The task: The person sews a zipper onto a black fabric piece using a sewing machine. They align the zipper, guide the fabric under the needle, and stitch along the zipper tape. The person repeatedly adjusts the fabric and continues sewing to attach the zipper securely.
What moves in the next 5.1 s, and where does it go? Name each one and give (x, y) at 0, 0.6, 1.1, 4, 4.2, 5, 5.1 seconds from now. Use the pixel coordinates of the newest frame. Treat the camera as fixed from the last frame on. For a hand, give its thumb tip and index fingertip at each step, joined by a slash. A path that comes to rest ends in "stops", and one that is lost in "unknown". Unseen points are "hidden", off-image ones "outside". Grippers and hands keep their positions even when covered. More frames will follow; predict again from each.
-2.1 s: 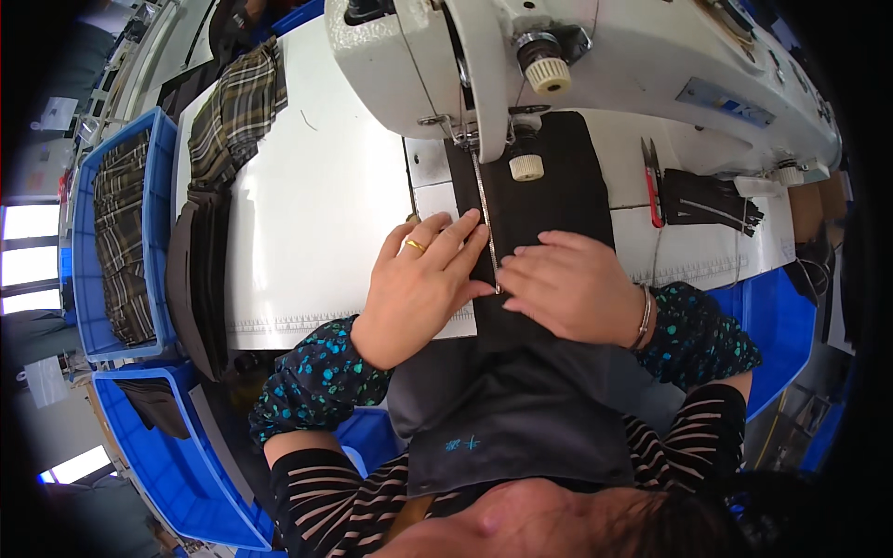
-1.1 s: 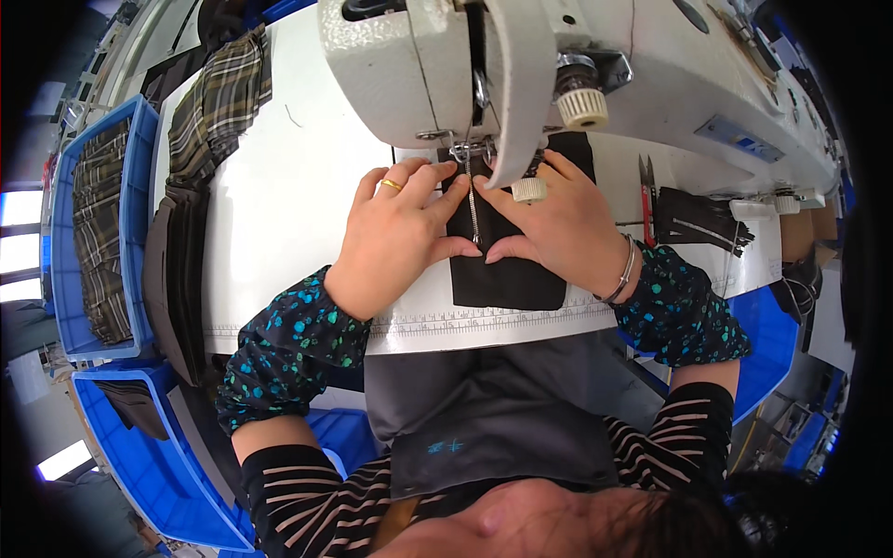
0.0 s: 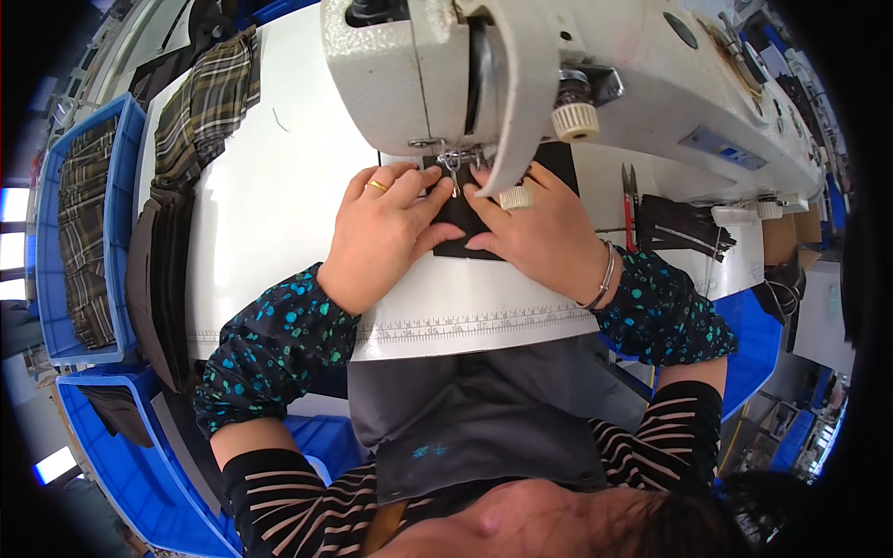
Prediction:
black fabric piece with zipper: (495, 174) (492, 181) (494, 178) (534, 192) (531, 193) (510, 174) (520, 174)
left hand: (450, 233)/(447, 185) (460, 235)/(453, 189) (461, 240)/(457, 194) (469, 220)/(471, 192) (463, 221)/(473, 184) (534, 238)/(526, 181) (533, 241)/(524, 182)
right hand: (475, 246)/(480, 202) (486, 236)/(476, 186) (498, 227)/(483, 196) unknown

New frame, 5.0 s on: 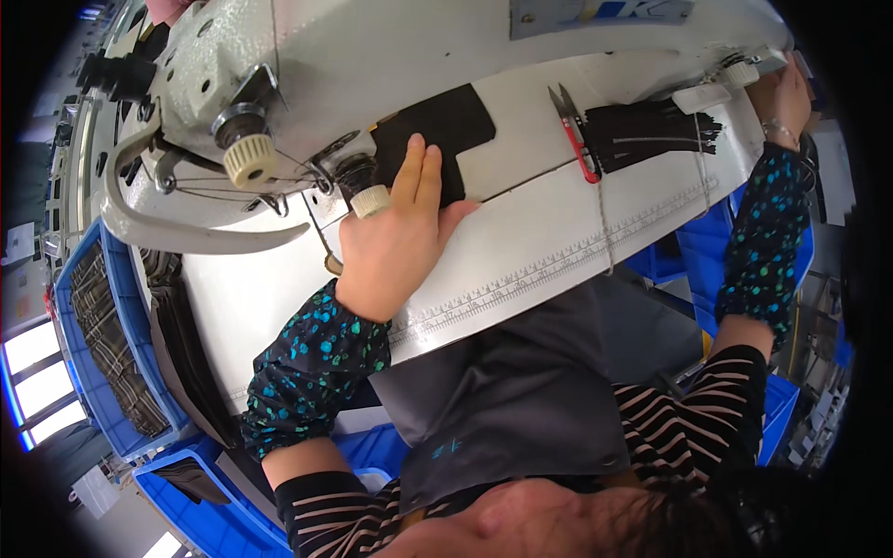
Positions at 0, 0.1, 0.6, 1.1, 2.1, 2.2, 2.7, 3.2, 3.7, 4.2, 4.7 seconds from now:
black fabric piece with zipper: (414, 151) (423, 147) (427, 146) (463, 189) (449, 195) (449, 195) (445, 193) (445, 191) (447, 192) (454, 188) (459, 182)
red-handled thread snips: (575, 134) (575, 134) (635, 96) (612, 91) stops
left hand: (465, 202)/(432, 150) (463, 206)/(430, 153) (461, 217)/(434, 165) (422, 263)/(402, 240) (415, 238)/(377, 194) (415, 238)/(377, 194) (414, 233)/(373, 191) (411, 228)/(373, 190) (407, 228)/(371, 196) (410, 229)/(374, 195) (405, 226)/(370, 180)

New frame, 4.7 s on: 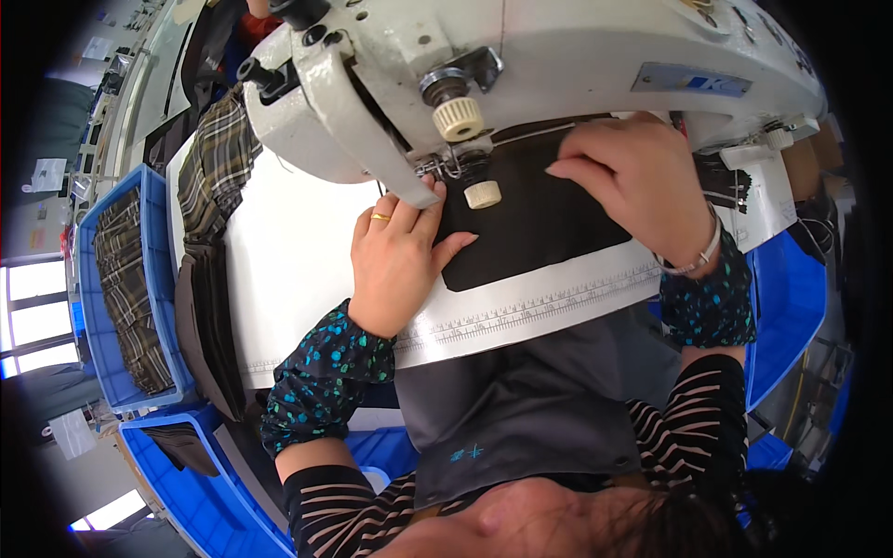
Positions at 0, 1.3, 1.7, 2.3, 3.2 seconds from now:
black fabric piece with zipper: (530, 204) (518, 304) (516, 315) (510, 316) (522, 312)
red-handled thread snips: (682, 146) (682, 146) (682, 146) (602, 214) (531, 218)
left hand: (464, 238)/(438, 186) (472, 369)/(467, 330) (472, 366)/(472, 341) (455, 307)/(415, 275) (471, 319)/(431, 316)

